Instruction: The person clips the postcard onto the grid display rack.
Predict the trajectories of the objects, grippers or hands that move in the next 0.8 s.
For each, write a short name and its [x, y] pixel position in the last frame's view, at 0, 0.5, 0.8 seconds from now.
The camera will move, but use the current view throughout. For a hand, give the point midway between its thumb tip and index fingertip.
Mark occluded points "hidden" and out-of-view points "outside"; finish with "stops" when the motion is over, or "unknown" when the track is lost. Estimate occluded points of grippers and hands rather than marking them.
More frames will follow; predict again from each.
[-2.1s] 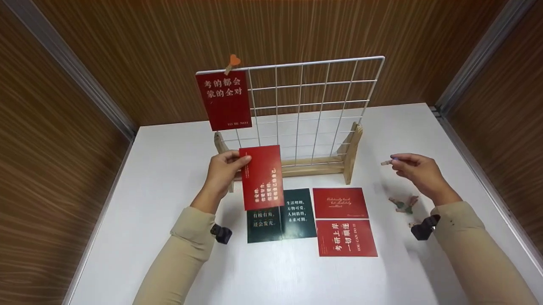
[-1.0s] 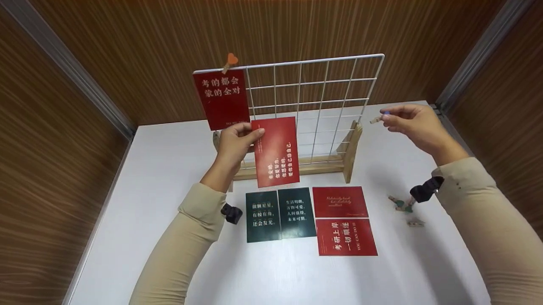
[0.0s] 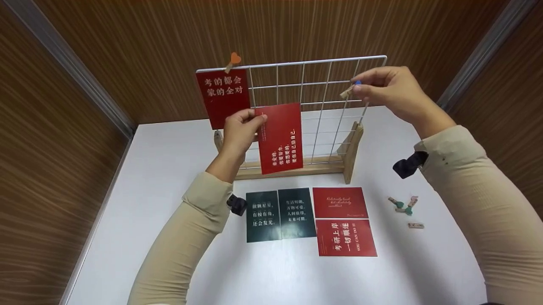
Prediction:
wooden clip with blue heart: [350, 89] [333, 80] [321, 79]
right hand: [357, 87] [341, 77] [329, 75]

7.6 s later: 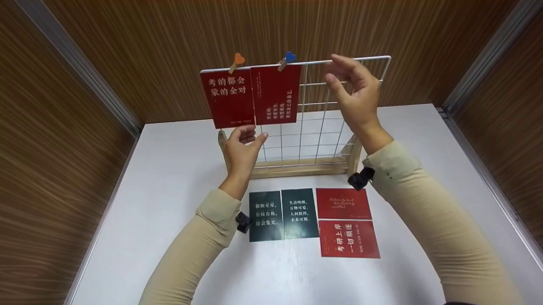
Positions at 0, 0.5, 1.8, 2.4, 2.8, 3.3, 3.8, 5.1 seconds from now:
wooden clip with green heart: hidden hidden hidden [400, 204] [400, 204] [400, 204] [398, 204] [400, 191]
left hand: [265, 128] [262, 160] [258, 194] [259, 195] [259, 196] stops
right hand: [335, 66] [344, 103] [379, 167] [404, 178] [410, 193] [406, 202] [405, 204] [407, 191]

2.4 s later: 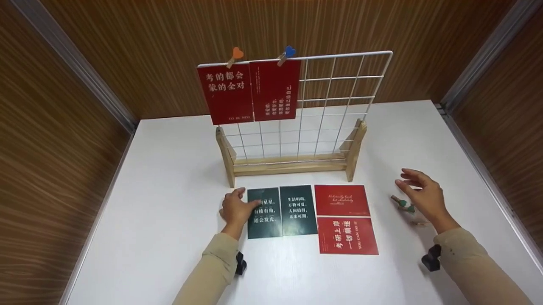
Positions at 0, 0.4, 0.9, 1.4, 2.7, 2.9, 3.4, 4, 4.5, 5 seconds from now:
green postcard with three lines of text: [264, 213] [264, 213] [264, 213] [264, 213] [262, 213] [262, 213] [254, 212] [250, 214] [263, 208] [276, 197]
wooden clip with green heart: [399, 201] [399, 201] [398, 201] [396, 201] [399, 188] [398, 187] [398, 187] [400, 183] [398, 180] [392, 169]
left hand: [257, 192] [258, 193] [258, 193] [258, 194] [258, 196] [258, 195] [252, 194] [248, 194] [258, 188] [268, 178]
right hand: [402, 175] [408, 189] [404, 199] [403, 200] [405, 187] [404, 187] [404, 187] [406, 184] [405, 180] [399, 168]

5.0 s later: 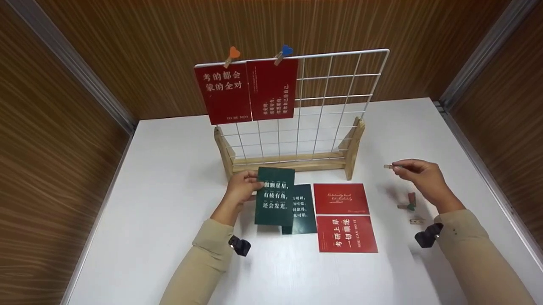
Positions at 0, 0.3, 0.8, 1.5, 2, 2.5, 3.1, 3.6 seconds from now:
green postcard with three lines of text: [275, 197] [283, 185] [298, 168] [317, 145] [324, 126] [326, 111] [329, 101] [328, 96]
wooden clip with green heart: [390, 167] [387, 158] [384, 140] [382, 109] [380, 90] [372, 75] [365, 55] [354, 45]
left hand: [267, 178] [274, 167] [288, 150] [306, 127] [312, 107] [313, 92] [314, 82] [313, 76]
right hand: [398, 166] [395, 155] [391, 139] [391, 109] [389, 90] [382, 73] [376, 53] [364, 42]

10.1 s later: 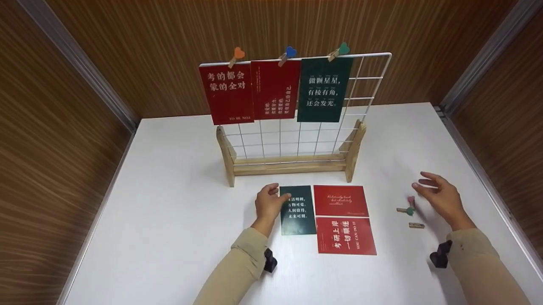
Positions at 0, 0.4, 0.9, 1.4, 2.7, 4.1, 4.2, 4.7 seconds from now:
green postcard with four lines of text: [298, 210] [298, 210] [298, 210] [298, 210] [294, 209] [291, 197] [294, 194] [309, 181]
wooden clip with pink heart: [411, 202] [411, 202] [411, 201] [410, 201] [411, 197] [418, 157] [418, 152] [417, 129]
left hand: [289, 188] [287, 188] [288, 188] [291, 190] [286, 187] [282, 173] [285, 171] [301, 157]
right hand: [422, 177] [422, 185] [418, 193] [415, 196] [418, 188] [424, 152] [424, 148] [423, 125]

